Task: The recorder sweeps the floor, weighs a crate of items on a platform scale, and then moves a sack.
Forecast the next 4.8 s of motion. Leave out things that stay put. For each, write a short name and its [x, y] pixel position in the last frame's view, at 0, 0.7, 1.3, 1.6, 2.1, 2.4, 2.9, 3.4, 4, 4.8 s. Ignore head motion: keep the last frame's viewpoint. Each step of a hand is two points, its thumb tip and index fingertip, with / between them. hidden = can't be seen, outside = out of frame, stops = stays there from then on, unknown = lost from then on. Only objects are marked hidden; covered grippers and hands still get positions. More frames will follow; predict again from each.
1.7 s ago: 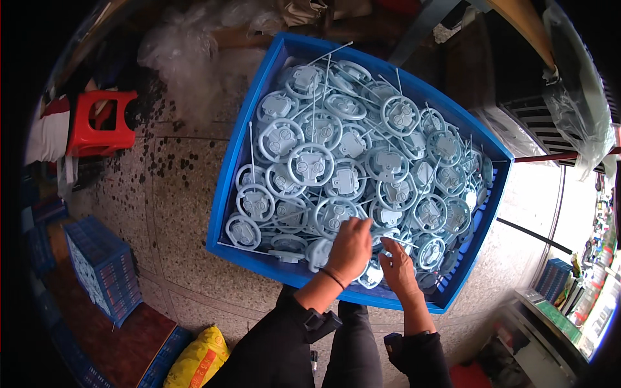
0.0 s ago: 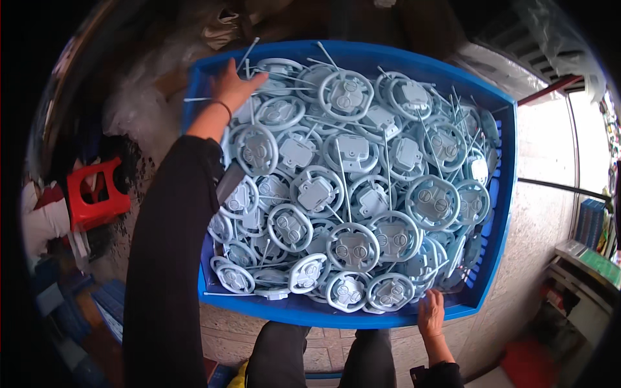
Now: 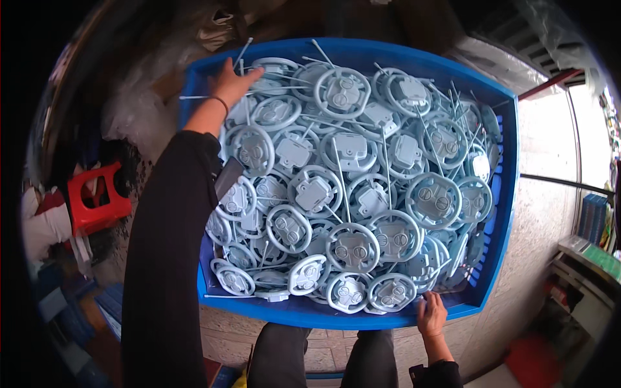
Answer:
large blue crate of plastic parts: [354, 184] [352, 184] [370, 186] [384, 198] [384, 198] [384, 198] [384, 198] [360, 197] [378, 272] [374, 375]
handful of light blue plastic wheels: [243, 85] [360, 248] [389, 171] hidden hidden hidden hidden hidden hidden hidden
left hand: [260, 72]/[225, 59] [375, 200]/[369, 185] [372, 208]/[370, 152] [335, 211]/[346, 164] [407, 290]/[424, 263] [422, 238]/[434, 198] [380, 281]/[390, 247] [339, 333]/[335, 318] [355, 387]/[348, 385] outside/[389, 383]
right hand: [426, 299]/[429, 291] [421, 298]/[422, 296] [416, 299]/[419, 300] [439, 284]/[450, 274] [438, 295]/[439, 276] [426, 290]/[445, 265] [455, 253]/[464, 239] [475, 259]/[476, 257] [440, 301]/[437, 298] outside

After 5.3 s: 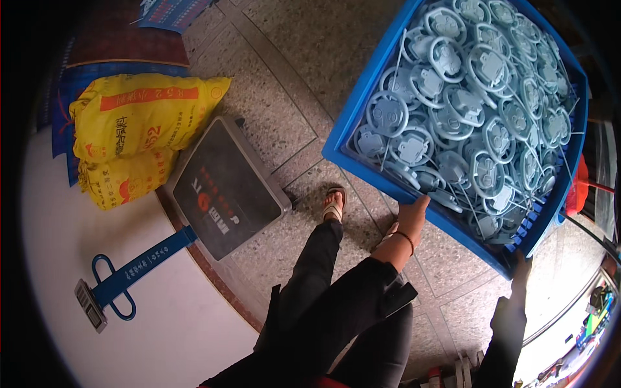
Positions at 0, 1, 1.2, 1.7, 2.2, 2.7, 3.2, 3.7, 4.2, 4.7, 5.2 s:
large blue crate of plastic parts: [468, 121] [426, 149] [422, 141] [418, 146] [289, 191] [249, 187] [290, 166] [307, 165] [310, 156] [323, 139] [308, 133]
left hand: [430, 196]/[424, 194] [316, 187]/[310, 177] [324, 201]/[322, 191] [296, 192]/[294, 192] [153, 236]/[159, 236] [160, 239]/[165, 233] [174, 277]/[163, 256] [174, 282]/[177, 282] [179, 274]/[184, 276] [195, 270]/[199, 272] [195, 280]/[193, 281]
right hand: [520, 254]/[527, 252] [379, 290]/[389, 283] [377, 291]/[388, 285] [370, 313]/[374, 304] [268, 358]/[268, 347] [246, 357]/[247, 351] [507, 198]/[508, 192] [518, 128]/[522, 136] [526, 133]/[530, 142] [528, 115]/[530, 114] [502, 87]/[502, 89]

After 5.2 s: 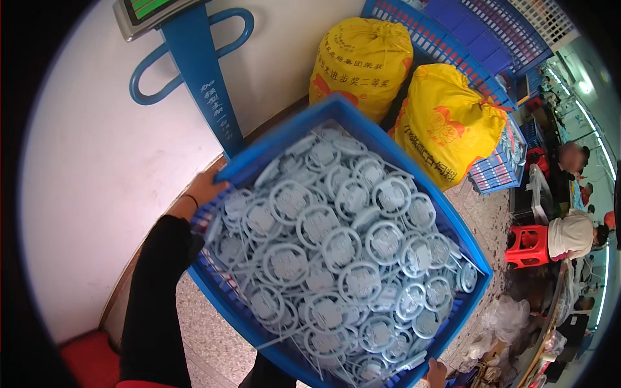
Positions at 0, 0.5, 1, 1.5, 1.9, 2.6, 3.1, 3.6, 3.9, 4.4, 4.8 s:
large blue crate of plastic parts: [338, 252] [324, 237] [322, 237] [331, 247] stops
bunch of light blue stemmed plastic wheels: hidden hidden hidden hidden hidden hidden hidden [374, 255] [422, 259] [430, 348] [432, 314]
left hand: [227, 183]/[220, 177] [188, 177]/[180, 166] [165, 244]/[159, 224] [151, 319]/[151, 317] [167, 258]/[166, 259] [285, 246]/[277, 234] [328, 248]/[329, 229] [328, 271]/[348, 249] [332, 231]/[345, 211] [375, 231]/[377, 230] [414, 323]/[410, 316]
right hand: [430, 361]/[428, 363] [438, 337]/[436, 344] [428, 384]/[427, 379] outside outside outside [350, 315]/[351, 313] [367, 245]/[364, 265] [420, 291]/[407, 296] [434, 378]/[425, 379] [409, 348]/[395, 340]

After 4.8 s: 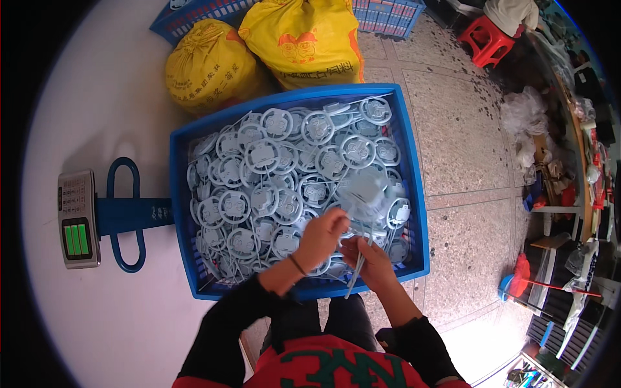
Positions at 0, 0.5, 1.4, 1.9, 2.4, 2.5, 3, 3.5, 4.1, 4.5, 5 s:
bunch of light blue stemmed plastic wheels: [367, 202] [412, 226] [426, 227] [391, 235] [392, 237] [386, 238] [372, 216] [371, 227] [367, 240] [370, 242] [424, 242]
left hand: [348, 223]/[345, 218] [348, 185]/[342, 180] [346, 186]/[340, 183] [374, 256]/[371, 259] [301, 273]/[294, 280] [319, 267]/[319, 276] [299, 241]/[295, 241] [285, 226]/[280, 221] [343, 252]/[345, 254] [289, 180]/[283, 185] [287, 179]/[283, 182]
right hand: [364, 238]/[353, 238] [423, 254]/[416, 258] [429, 251]/[421, 252] [384, 267]/[378, 266] [404, 274]/[392, 275] [388, 269]/[379, 269] [368, 261]/[370, 253] [361, 268]/[368, 256] [362, 268]/[353, 269] [394, 277]/[383, 282] [436, 277]/[430, 278]

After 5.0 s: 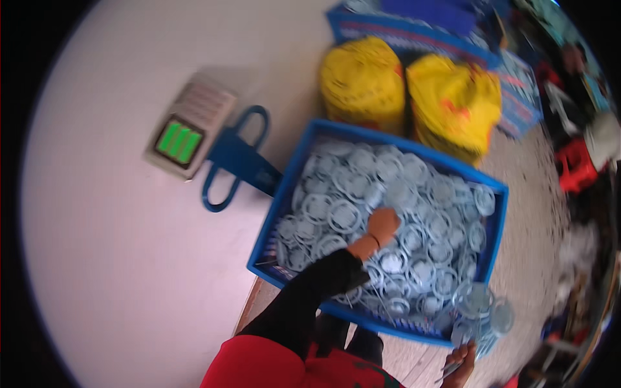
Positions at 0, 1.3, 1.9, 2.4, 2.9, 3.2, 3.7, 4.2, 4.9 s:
bunch of light blue stemmed plastic wheels: [480, 315] [432, 317] outside outside [505, 368] [511, 336] [484, 353] [486, 358] [488, 365]
light blue plastic wheel with stem: hidden hidden [463, 289] [460, 283] [494, 311] [491, 324] hidden hidden hidden
left hand: [398, 220]/[392, 221] [434, 346]/[432, 342] [431, 305]/[424, 304] [447, 300]/[440, 299] [492, 345]/[484, 349] [503, 369]/[490, 370] [477, 360]/[467, 354] [344, 263]/[329, 251] [328, 268]/[320, 256]
right hand: [476, 346]/[471, 345] [436, 366]/[432, 361] outside outside outside/[494, 387] [502, 369]/[494, 363] [502, 374]/[495, 371] unknown

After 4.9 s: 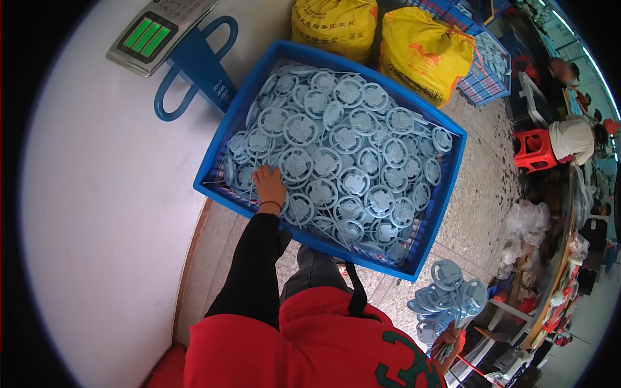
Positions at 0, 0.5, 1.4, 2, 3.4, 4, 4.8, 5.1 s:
bunch of light blue stemmed plastic wheels: [448, 301] [441, 291] [439, 290] [473, 240] [446, 237] [458, 242] [457, 348] [444, 349]
light blue plastic wheel with stem: hidden hidden [302, 109] [452, 148] [407, 223] [421, 229] [412, 206] [420, 241]
left hand: [282, 183]/[275, 169] [275, 175]/[274, 171] [283, 120]/[283, 118] [484, 185]/[490, 175] [439, 257]/[423, 253] [441, 263]/[436, 267] [398, 231]/[389, 229] [414, 251]/[406, 247]
right hand: [461, 330]/[454, 320] [457, 325]/[450, 317] [453, 315]/[449, 311] [484, 268]/[479, 263] [439, 268]/[435, 264] [444, 269]/[441, 265] [450, 368]/[442, 366] [442, 363]/[439, 364]

